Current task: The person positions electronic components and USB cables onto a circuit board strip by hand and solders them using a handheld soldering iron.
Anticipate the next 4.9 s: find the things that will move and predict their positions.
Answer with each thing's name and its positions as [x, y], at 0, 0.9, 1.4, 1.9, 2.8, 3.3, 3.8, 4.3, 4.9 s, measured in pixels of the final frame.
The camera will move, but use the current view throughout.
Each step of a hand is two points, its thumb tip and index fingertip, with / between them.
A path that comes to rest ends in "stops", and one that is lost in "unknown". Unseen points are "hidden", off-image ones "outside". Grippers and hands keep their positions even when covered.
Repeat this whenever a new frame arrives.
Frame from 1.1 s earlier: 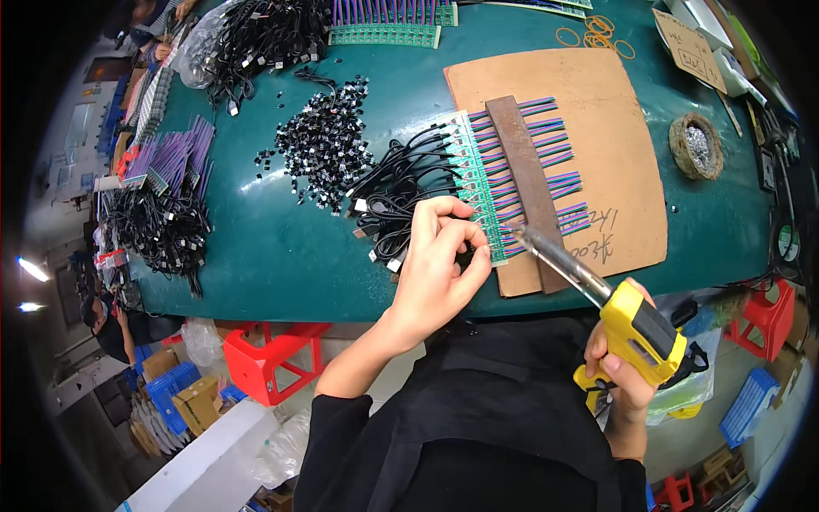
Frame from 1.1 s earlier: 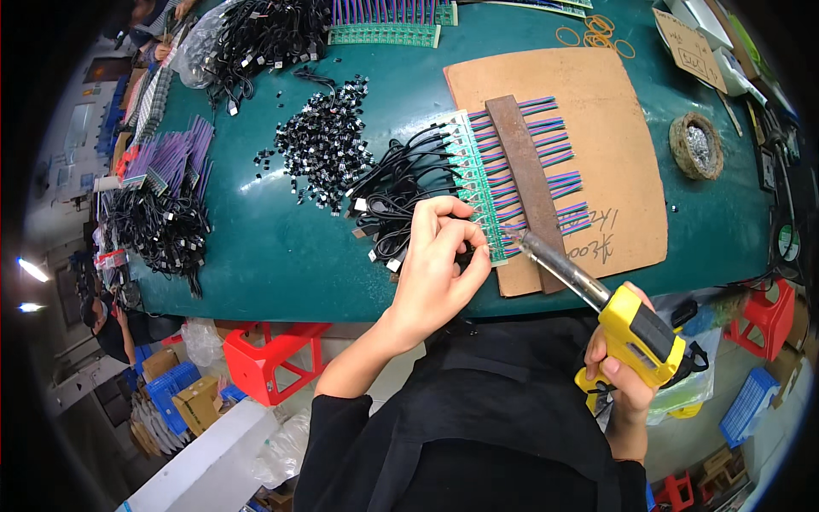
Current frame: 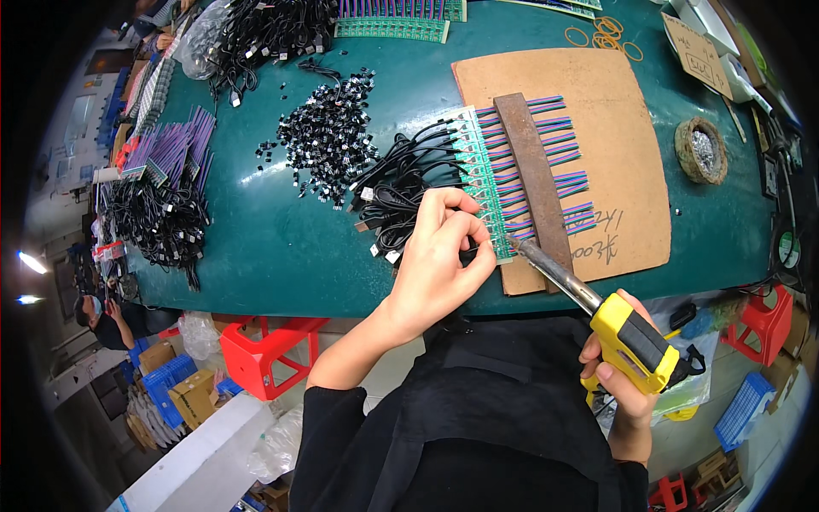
yellow soldering gun: [617, 328] [614, 323] [641, 305] [650, 296] [622, 259] [619, 267] [606, 287] [585, 310] [630, 329]
coiled black USB cable: [320, 69] [320, 69] [320, 69] [332, 70] [489, 289] [523, 298] [513, 298] [514, 347] [462, 263]
left hand: [485, 247]/[478, 239] [482, 242]/[477, 239] [491, 238]/[480, 235] [327, 84]/[337, 68] [527, 291]/[518, 288] [569, 310]/[569, 294] [554, 307]/[558, 298] [544, 339]/[545, 339] [487, 260]/[481, 255]
right hand: [600, 367]/[616, 291] [596, 362]/[612, 286] [621, 348]/[639, 267] [633, 334]/[638, 279] [576, 299]/[633, 222] [579, 303]/[634, 241] [567, 312]/[629, 254] [552, 332]/[595, 279] [611, 365]/[630, 290]

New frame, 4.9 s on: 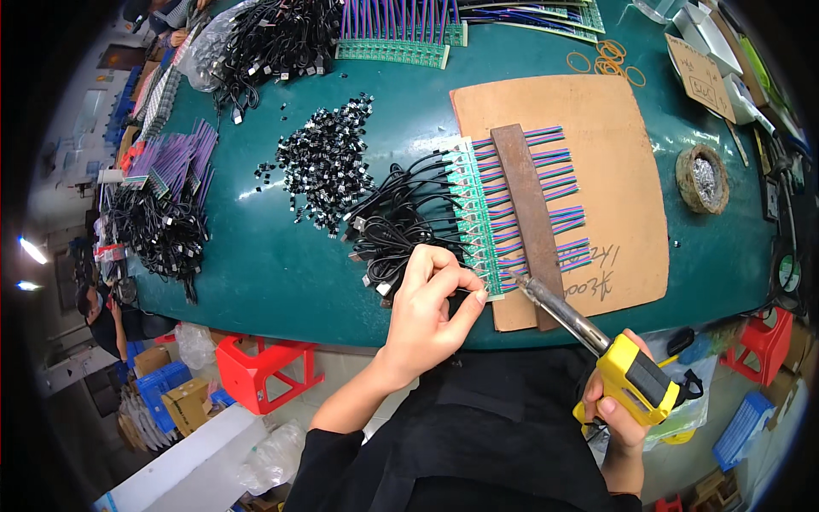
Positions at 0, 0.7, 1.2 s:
yellow soldering gun: [623, 365] [602, 383] [619, 383]
right hand: [602, 401]/[624, 325] [581, 413]/[599, 352] [595, 416]/[618, 344]

